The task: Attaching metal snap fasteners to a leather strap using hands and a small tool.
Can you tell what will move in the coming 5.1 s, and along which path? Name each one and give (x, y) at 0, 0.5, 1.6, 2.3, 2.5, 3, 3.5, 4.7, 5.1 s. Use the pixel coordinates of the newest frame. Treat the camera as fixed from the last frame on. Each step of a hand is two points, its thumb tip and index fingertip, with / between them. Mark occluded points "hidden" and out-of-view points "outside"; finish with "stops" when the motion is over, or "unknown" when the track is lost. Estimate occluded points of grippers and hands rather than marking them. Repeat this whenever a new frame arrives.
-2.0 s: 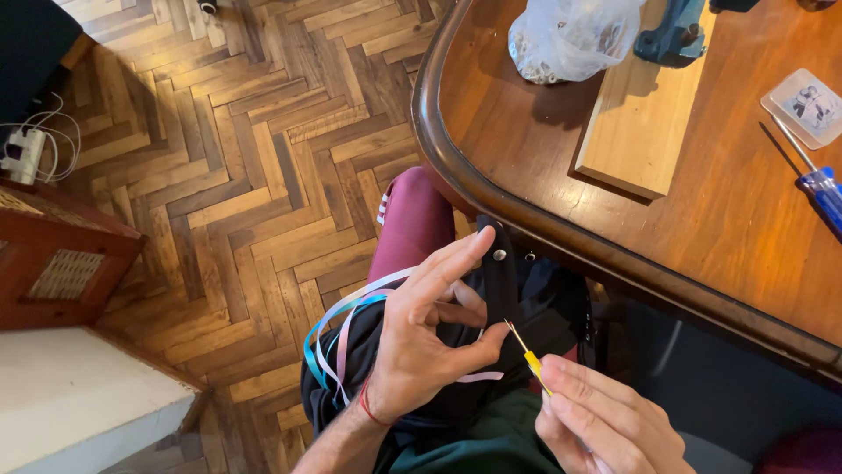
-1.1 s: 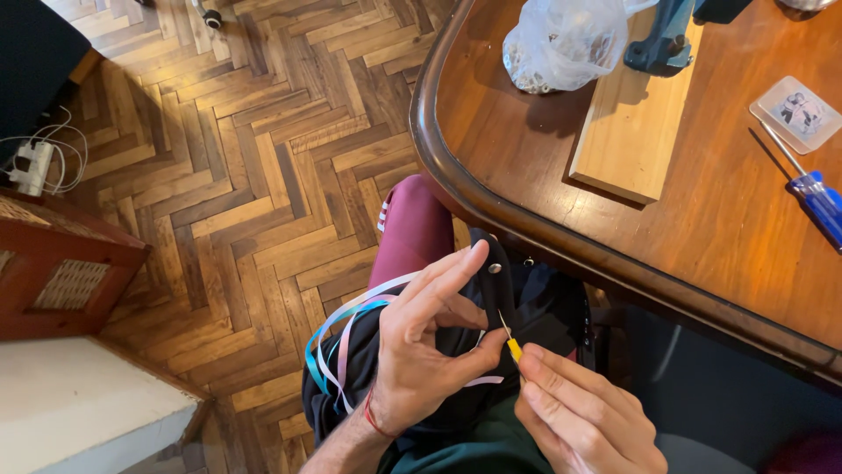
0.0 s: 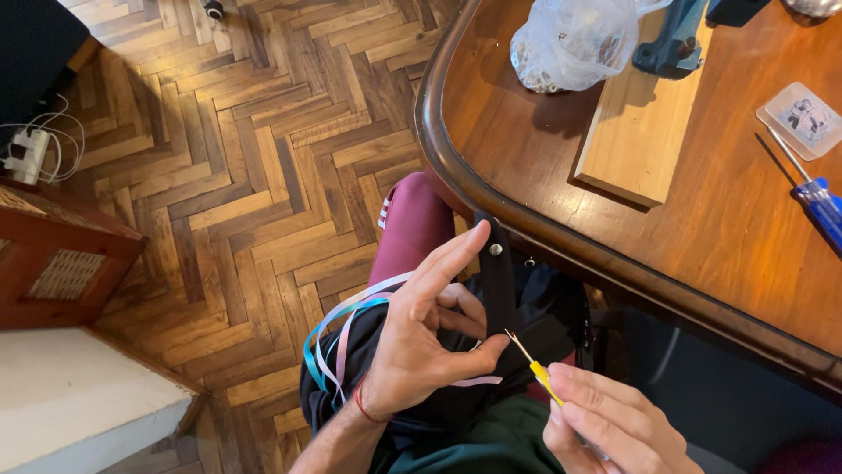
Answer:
yellow-handled seam ripper: (539, 373) (533, 376) (530, 374) (517, 356) (515, 353) (531, 364) (777, 262) (750, 208) (750, 208)
black strap with snap: (497, 279) (495, 277) (495, 276) (494, 279) (491, 278) (491, 277) (493, 282) (454, 298) (459, 319)
left hand: (506, 338)/(484, 229) (505, 342)/(483, 226) (504, 339)/(483, 226) (498, 334)/(476, 235) (498, 332)/(474, 235) (504, 331)/(473, 230) (504, 344)/(474, 230) (464, 355)/(438, 248) (469, 384)/(440, 268)
right hand: (544, 407)/(569, 406) (538, 409)/(557, 409) (539, 404)/(557, 406) (522, 375)/(530, 383) (518, 373)/(527, 380) (535, 384)/(551, 392) (769, 274)/(792, 281) (575, 37)/(572, 49) (597, 27)/(590, 34)

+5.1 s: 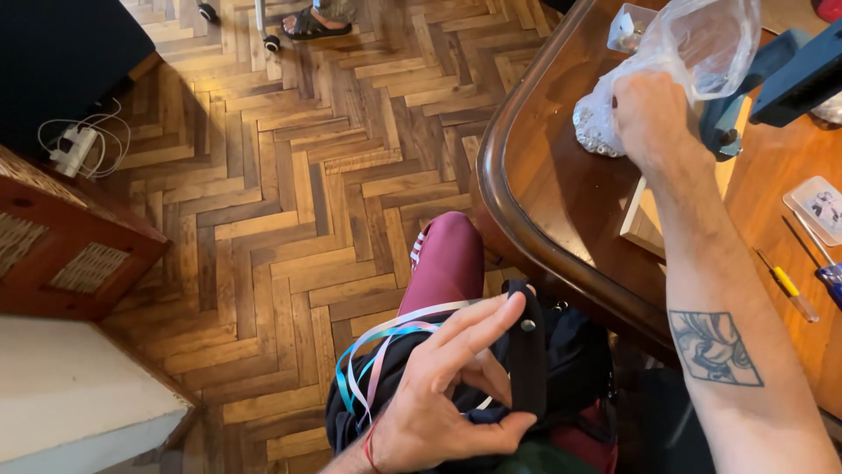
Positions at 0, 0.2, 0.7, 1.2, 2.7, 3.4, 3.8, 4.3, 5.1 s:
black strap with snap: (528, 353) (535, 360) (550, 366) (581, 378) (585, 376) (585, 375) (584, 373) (586, 370) (575, 359)
left hand: (528, 416)/(518, 304) (533, 424)/(526, 309) (544, 429)/(547, 317) (561, 420)/(590, 342) (560, 409)/(596, 335) (557, 405)/(599, 333) (553, 415)/(596, 335) (555, 412)/(597, 331) (573, 375)/(573, 333)
right hand: (637, 109)/(631, 114) (621, 102)/(629, 109) (644, 125)/(643, 120) (582, 384)/(588, 372) (578, 398)/(584, 390) (569, 378)/(601, 403) (570, 386)/(595, 396) (571, 385)/(592, 378) (572, 386)/(598, 360)

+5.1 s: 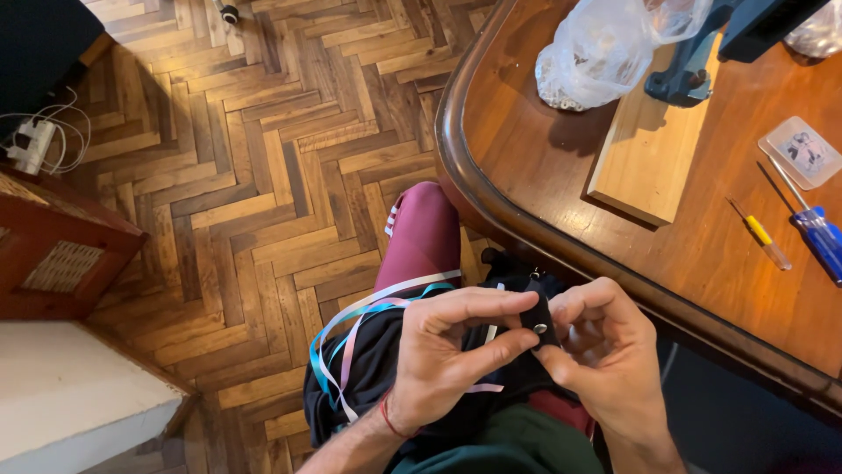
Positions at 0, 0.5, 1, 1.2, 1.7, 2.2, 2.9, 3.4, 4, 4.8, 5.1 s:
black strap with snap: (538, 323) (530, 327) (531, 334) (533, 336) (528, 336) (527, 331) (526, 328) (529, 344) stops
left hand: (533, 340)/(532, 297) (525, 328)/(525, 295) (527, 330)/(522, 301) (529, 335)/(524, 302) (522, 346)/(519, 294) (527, 341)/(523, 297) (531, 345)/(522, 300) (525, 359)/(526, 304) (525, 358)/(520, 312) (528, 352)/(521, 320) (529, 365)/(522, 309)
right hand: (540, 349)/(563, 322) (530, 350)/(552, 325) (536, 363)/(547, 334) (536, 358)/(551, 343) (535, 353)/(549, 335) (534, 352)/(558, 335) (533, 358)/(551, 348) (547, 363)/(553, 347) (540, 361)/(559, 346) (543, 356)/(576, 349) (545, 353)/(592, 359)

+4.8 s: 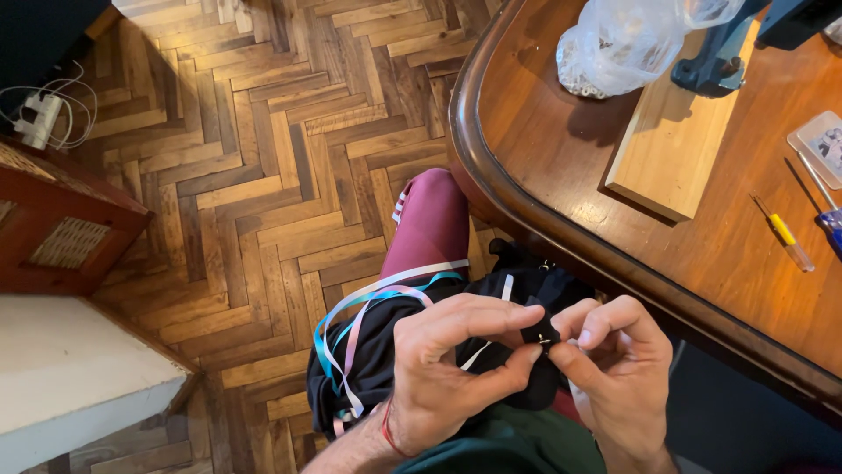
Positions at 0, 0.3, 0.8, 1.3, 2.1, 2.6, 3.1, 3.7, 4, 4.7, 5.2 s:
black strap with snap: (541, 340) (543, 340) (543, 339) (542, 337) (544, 343) (549, 344) (548, 344) (553, 345) (550, 331) (530, 445) (493, 431)
left hand: (540, 345)/(536, 312) (541, 359)/(536, 301) (540, 355)/(543, 301) (536, 356)/(543, 300) (549, 361)/(546, 312) (553, 359)/(548, 307) (552, 358)/(549, 309) (540, 350)/(546, 296) (541, 356)/(537, 266) (505, 442)/(532, 446) (475, 414)/(481, 432)
right hand: (553, 349)/(588, 344) (556, 347)/(605, 355) (555, 350)/(611, 357) (550, 351)/(613, 371) (547, 365)/(592, 342) (558, 358)/(605, 345) (556, 365)/(597, 343) (562, 353)/(595, 330) (550, 351)/(586, 324) (570, 442)/(544, 421) (536, 432)/(526, 415)

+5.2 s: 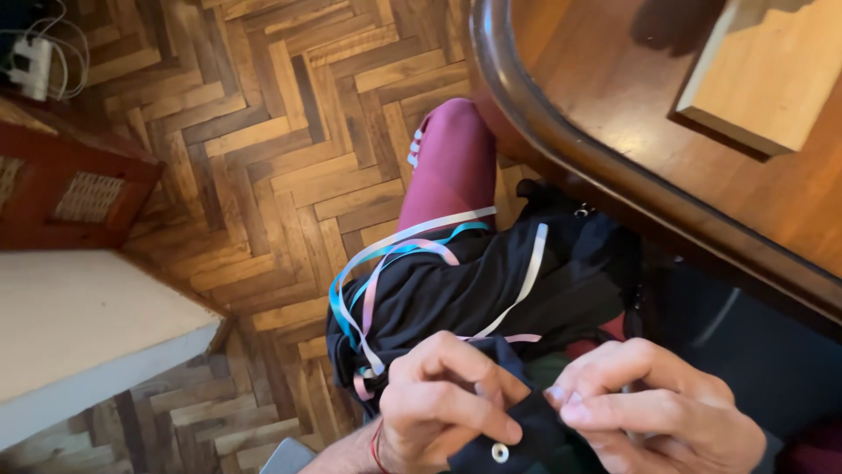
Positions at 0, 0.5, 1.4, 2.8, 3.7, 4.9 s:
black strap with snap: (526, 428) (456, 427) (427, 355) (445, 363) (478, 399) (477, 376)
small metal snap fastener: hidden hidden (411, 338) (444, 352) hidden hidden
left hand: (505, 407)/(512, 429) (430, 418)/(449, 407) (407, 367)/(410, 337) (437, 397)/(443, 347) (466, 384)/(479, 351) (490, 378)/(486, 353)
right hand: (579, 431)/(567, 410) (505, 436)/(501, 417) (448, 394)/(454, 374) (453, 375)/(480, 385) (493, 381)/(479, 350) (514, 369)/(560, 335)

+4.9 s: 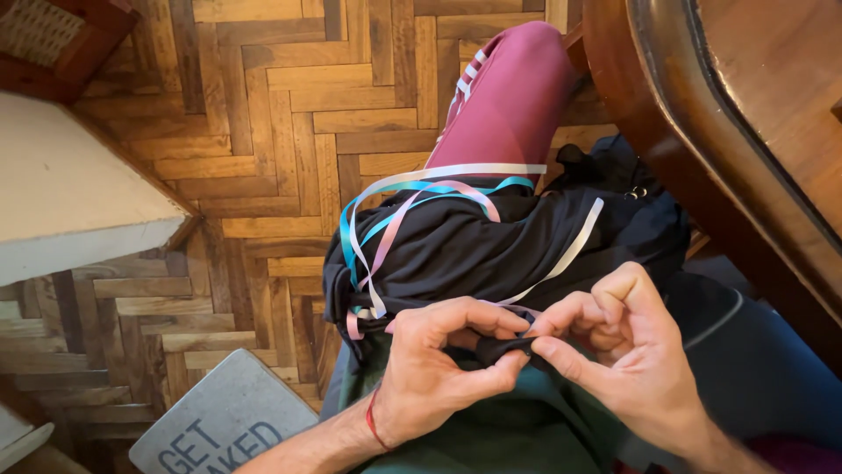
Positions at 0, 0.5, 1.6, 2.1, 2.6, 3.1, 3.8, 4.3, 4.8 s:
yellow-handled seam ripper: hidden hidden hidden outside outside outside (651, 427) (739, 468) outside
black strap with snap: (504, 349) (507, 352) (537, 348) (620, 363) (745, 388) (695, 365) (682, 390) (682, 394) (681, 400)
left hand: (523, 356)/(525, 328) (522, 373)/(522, 343) (555, 357)/(533, 364) (634, 364)/(595, 356) (755, 399)/(698, 376) (730, 378)/(661, 353) (720, 419)/(654, 373) (720, 426)/(653, 375) (726, 435)/(652, 383)

